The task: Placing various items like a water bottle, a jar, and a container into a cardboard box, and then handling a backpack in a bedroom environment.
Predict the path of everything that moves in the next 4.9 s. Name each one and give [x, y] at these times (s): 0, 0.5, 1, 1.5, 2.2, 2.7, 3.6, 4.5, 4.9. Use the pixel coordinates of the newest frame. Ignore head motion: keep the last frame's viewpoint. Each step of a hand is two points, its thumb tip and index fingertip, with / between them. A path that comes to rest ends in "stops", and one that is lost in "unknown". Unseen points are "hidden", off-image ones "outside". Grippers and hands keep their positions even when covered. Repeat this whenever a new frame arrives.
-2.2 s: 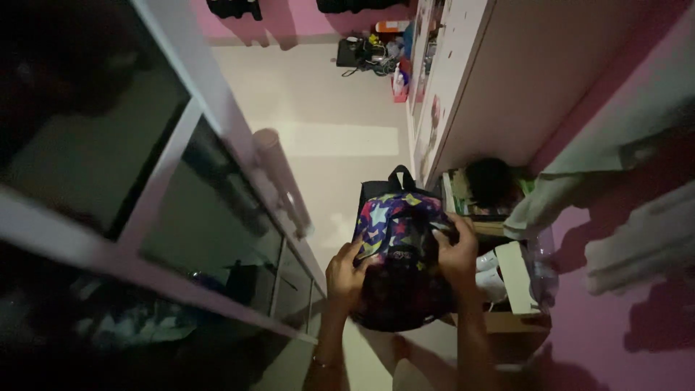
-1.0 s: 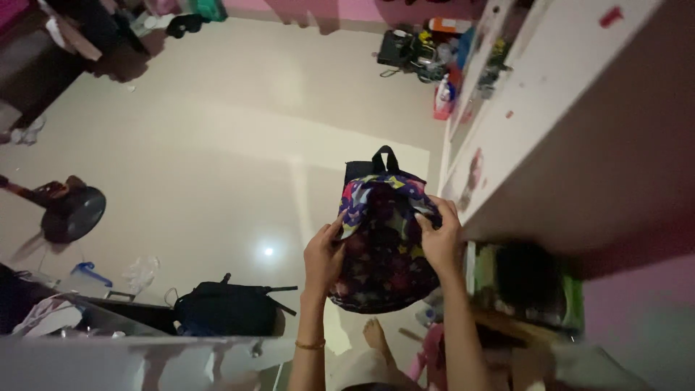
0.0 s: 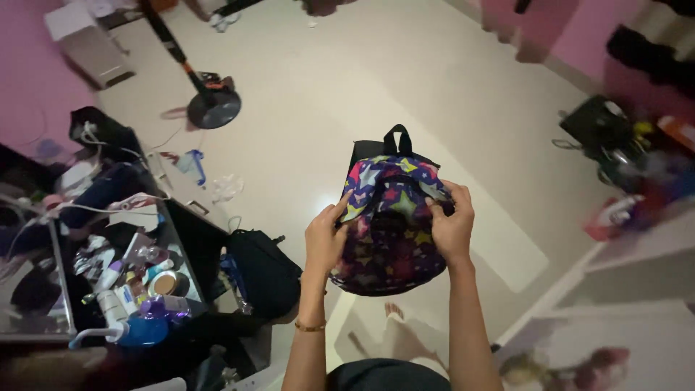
purple star-patterned backpack: [391, 222] [365, 157] [324, 123] [301, 76] [308, 15] outside outside outside outside
left hand: [345, 226]/[350, 191] [322, 181]/[319, 145] [284, 145]/[281, 113] [262, 97]/[262, 68] [275, 34]/[273, 7] outside outside outside outside
right hand: [429, 200]/[437, 185] [392, 127]/[392, 111] [349, 93]/[343, 77] [329, 55]/[321, 39] outside outside outside outside outside

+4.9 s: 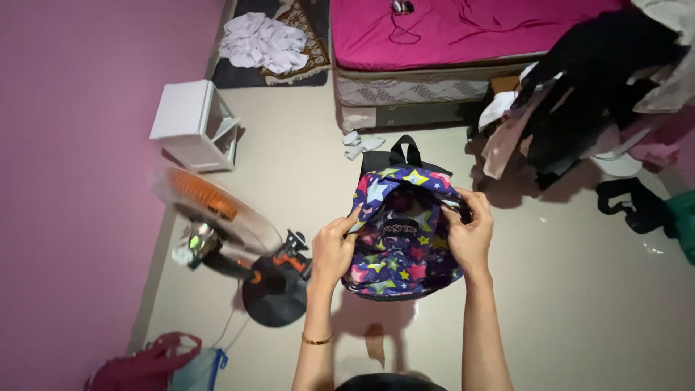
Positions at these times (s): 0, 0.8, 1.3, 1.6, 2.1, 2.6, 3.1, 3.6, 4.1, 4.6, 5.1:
purple star-patterned backpack: [403, 230] [385, 146] [403, 115] [398, 105] [357, 33] outside outside outside outside outside outside
left hand: [352, 235]/[359, 207] [342, 149]/[348, 126] [360, 115]/[365, 92] [354, 107]/[360, 85] [321, 38]/[321, 18] [288, 4]/outside outside outside [189, 6]/outside [198, 31]/[195, 25] [192, 16]/[191, 12]
right hand: [445, 209]/[450, 191] [423, 127]/[428, 111] [440, 95]/[445, 79] [434, 85]/[438, 72] [388, 14]/outside outside outside outside outside outside outside

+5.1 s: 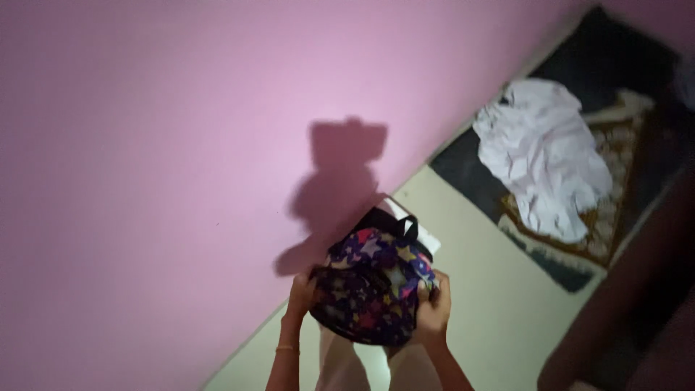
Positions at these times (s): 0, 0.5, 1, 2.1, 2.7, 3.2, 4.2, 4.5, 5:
purple star-patterned backpack: [372, 282] [363, 270] [371, 257] [383, 244] [378, 242] [381, 242] [384, 244] [402, 254] [402, 254]
left hand: [322, 280]/[322, 268] [327, 246]/[328, 232] [341, 219]/[340, 218] [369, 196]/[367, 186] [368, 210]/[361, 194] [367, 213]/[356, 197] [410, 285]/[411, 256] [466, 350]/[477, 319] outside
right hand: [422, 284]/[426, 274] [408, 252]/[413, 247] [414, 228]/[420, 225] [406, 242]/[414, 240] [395, 243]/[410, 240] [399, 249]/[409, 247] [485, 345]/[500, 348] outside outside

